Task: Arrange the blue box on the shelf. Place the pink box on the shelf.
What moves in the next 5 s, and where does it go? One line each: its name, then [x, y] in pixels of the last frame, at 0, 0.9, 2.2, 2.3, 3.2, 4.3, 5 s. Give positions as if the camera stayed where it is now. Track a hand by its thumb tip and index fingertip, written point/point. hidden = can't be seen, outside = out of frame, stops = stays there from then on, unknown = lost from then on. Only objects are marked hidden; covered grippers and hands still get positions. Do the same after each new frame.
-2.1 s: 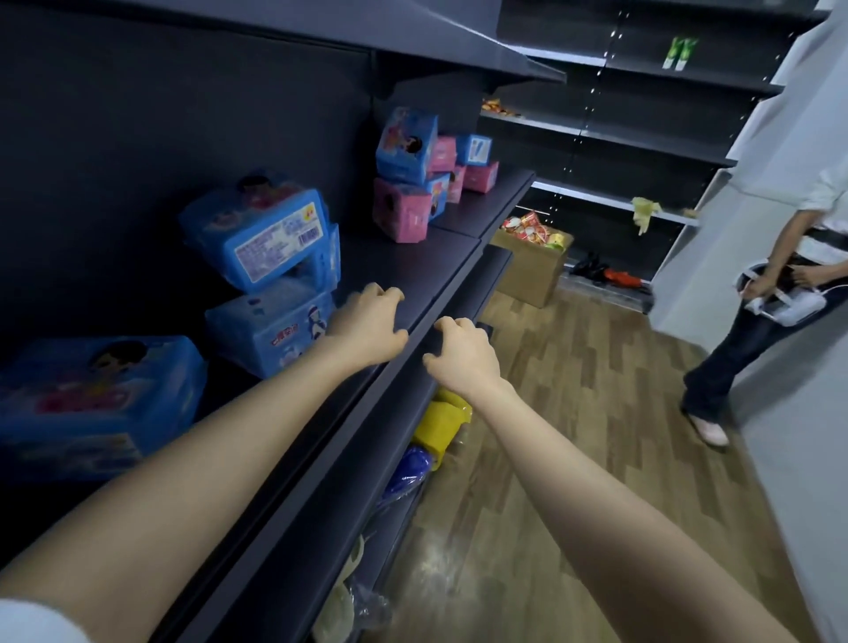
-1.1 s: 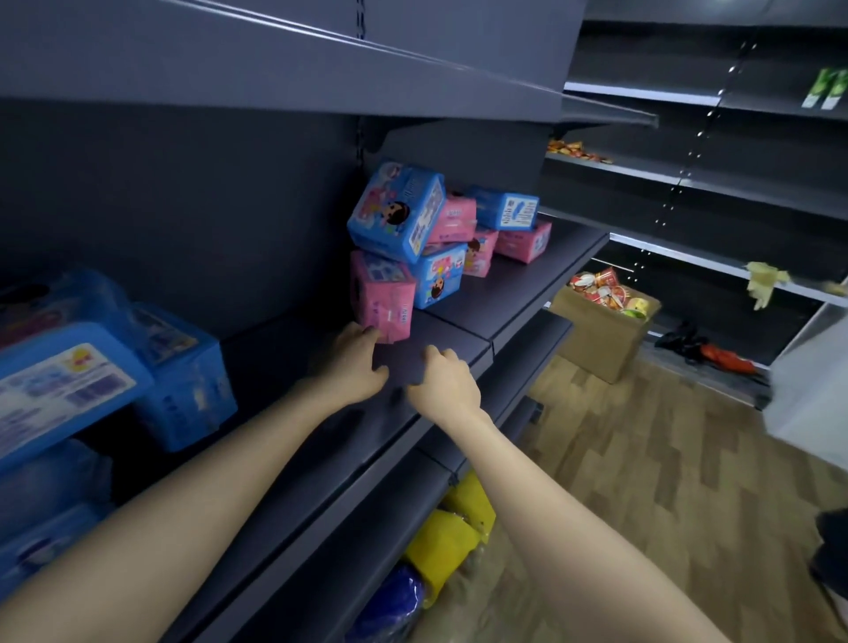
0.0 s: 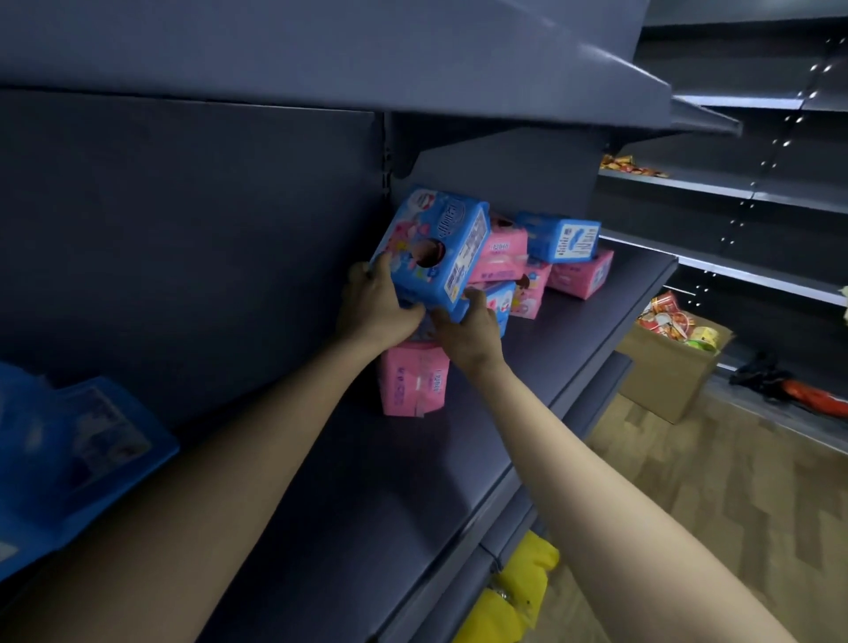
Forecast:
blue sanitary pad pack: [432, 249] [391, 249] [288, 410] [276, 400] stops
pink sanitary pad pack: [413, 377] [413, 377] [413, 377] [409, 338] [410, 352] [433, 388] [436, 386]
left hand: [418, 304]/[386, 250] [359, 282]/[345, 285] [319, 372]/[313, 355] [351, 368]/[346, 332] [372, 358]/[372, 336] [418, 400]/[382, 318] [427, 399]/[414, 339]
right hand: [435, 306]/[461, 289] [415, 283]/[427, 285] [373, 381]/[362, 358] [391, 366]/[385, 341] [408, 352]/[436, 329] [479, 384]/[496, 334] [445, 391]/[463, 346]

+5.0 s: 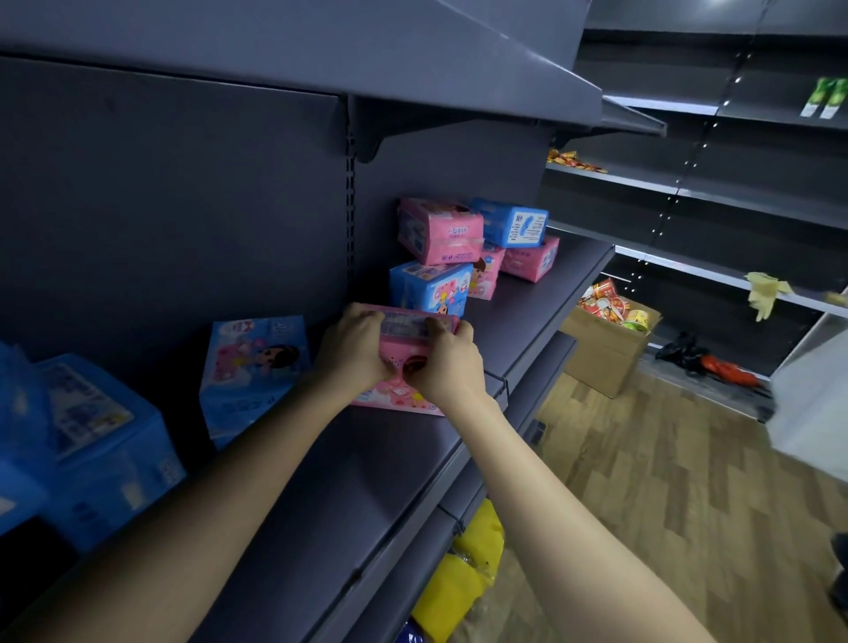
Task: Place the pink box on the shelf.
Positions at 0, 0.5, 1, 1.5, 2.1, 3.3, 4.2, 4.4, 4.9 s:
pink sanitary pad pack: [403, 359] [403, 367] [421, 407] [376, 530] outside hidden hidden hidden hidden
left hand: [397, 368]/[383, 315] [396, 379]/[383, 322] [424, 424]/[405, 380] [396, 577]/[331, 489] unknown
right hand: [413, 360]/[428, 320] [418, 371]/[431, 339] [443, 411]/[448, 363] [412, 539]/[401, 462] unknown

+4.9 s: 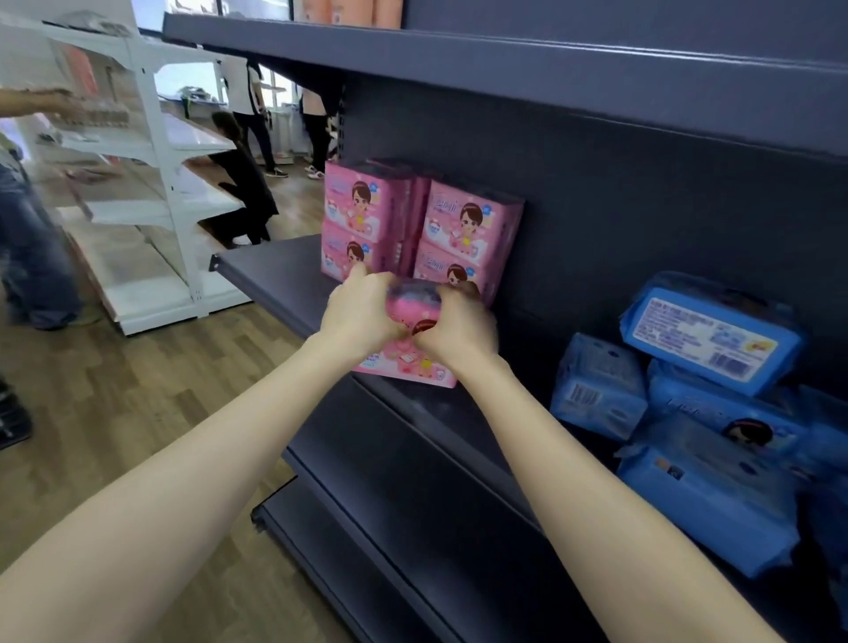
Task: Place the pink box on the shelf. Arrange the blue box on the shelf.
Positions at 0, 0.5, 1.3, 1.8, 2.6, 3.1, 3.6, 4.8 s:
pink sanitary pad pack: [412, 331] [423, 312] [438, 304] [443, 305] [430, 295] [430, 295] hidden hidden
left hand: [405, 331]/[398, 284] [407, 291]/[412, 262] [412, 285]/[425, 257] [417, 283]/[427, 256] [464, 298]/[482, 281] [616, 396]/[643, 375] outside unknown
right hand: [418, 326]/[431, 292] [407, 292]/[429, 265] [424, 289]/[442, 262] [428, 289]/[446, 263] [473, 305]/[495, 285] [659, 439]/[710, 414] outside unknown

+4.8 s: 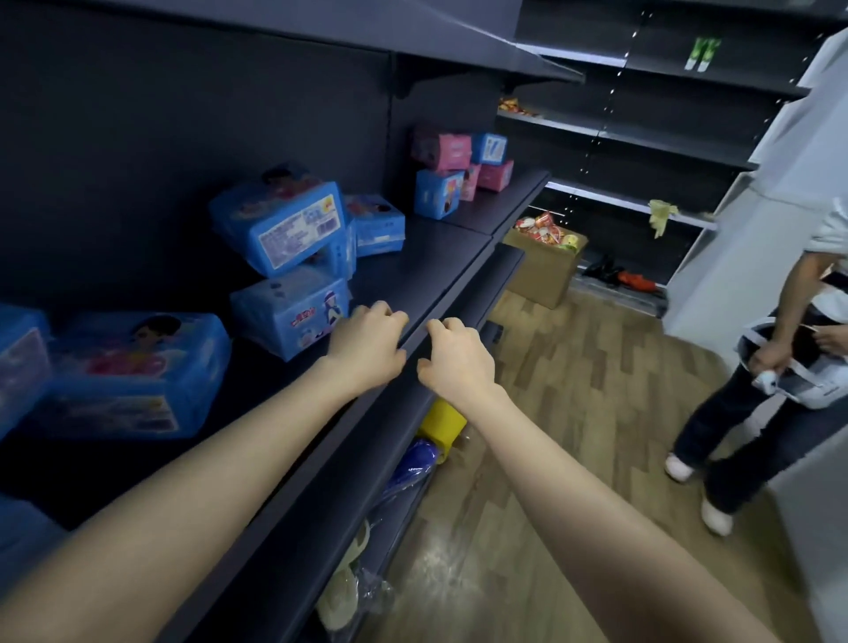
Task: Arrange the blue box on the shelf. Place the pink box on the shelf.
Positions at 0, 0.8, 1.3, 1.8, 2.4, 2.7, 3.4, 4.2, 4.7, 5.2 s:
left hand: [402, 344]/[399, 319] [474, 293]/[474, 273] [524, 262]/[521, 246] [545, 252]/[543, 238] [529, 210]/[526, 198] [515, 202]/[512, 191] [500, 185]/[493, 169] [476, 176]/[467, 161] [456, 172]/[442, 149] [452, 160]/[428, 133]
right hand: [422, 356]/[429, 326] [489, 303]/[492, 285] [541, 267]/[542, 252] [556, 259]/[557, 247] [541, 220]/[541, 210] [524, 209]/[525, 201] [508, 181]/[505, 171] [478, 173]/[476, 164] [469, 170]/[463, 154] [463, 148]/[450, 150]

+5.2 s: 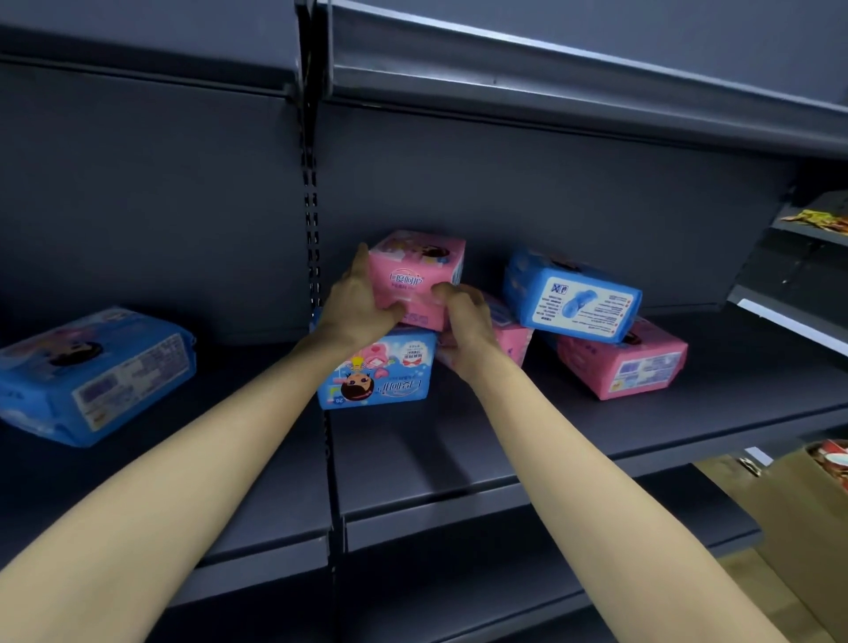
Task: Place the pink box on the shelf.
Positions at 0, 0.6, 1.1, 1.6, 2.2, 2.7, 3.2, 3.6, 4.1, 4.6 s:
pink sanitary pad pack: [415, 277] [442, 271] [427, 232] [410, 251] [409, 252] [384, 283] [381, 289] [367, 289] [284, 305] [154, 461]
left hand: [402, 304]/[365, 244] [429, 307]/[407, 255] [428, 241]/[404, 247] [393, 239]/[348, 246] [398, 289]/[340, 205] [381, 282]/[310, 226] [381, 287]/[342, 223] [365, 293]/[329, 228] [278, 316]/[230, 246] [130, 491]/[81, 415]
right hand: [420, 286]/[433, 284] [462, 271]/[469, 284] [414, 254]/[484, 222] [438, 241]/[473, 237] [465, 255]/[423, 285] [455, 266]/[437, 289] [398, 292]/[412, 236] [375, 294]/[396, 242] [291, 308]/[312, 247] [164, 464]/[172, 399]

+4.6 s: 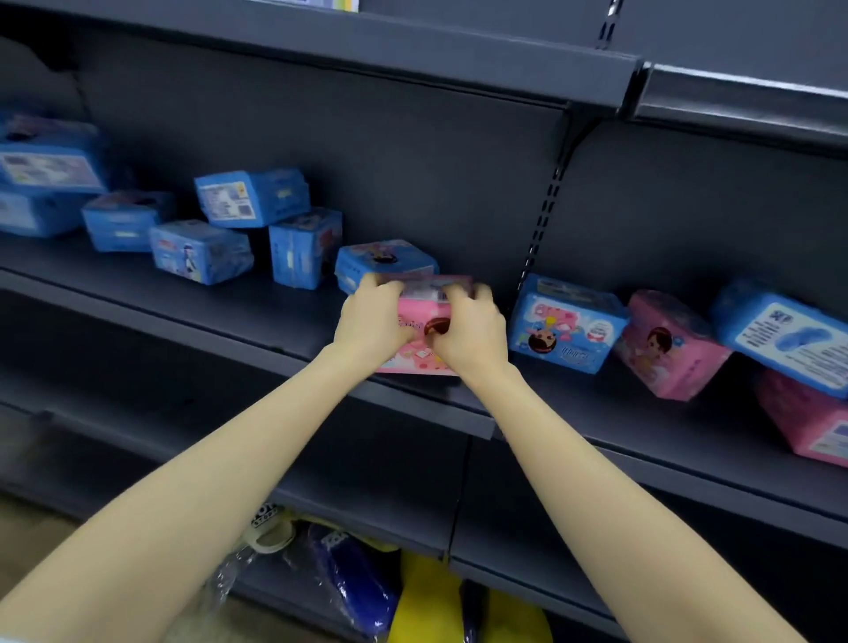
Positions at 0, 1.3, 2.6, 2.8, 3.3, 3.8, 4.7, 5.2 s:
pink sanitary pad pack: [421, 325] [272, 543] outside outside outside outside outside outside
left hand: [415, 330]/[403, 283] [269, 568]/[208, 518] outside outside outside outside outside outside
right hand: [433, 324]/[444, 291] [301, 536]/[278, 483] outside outside outside outside outside outside

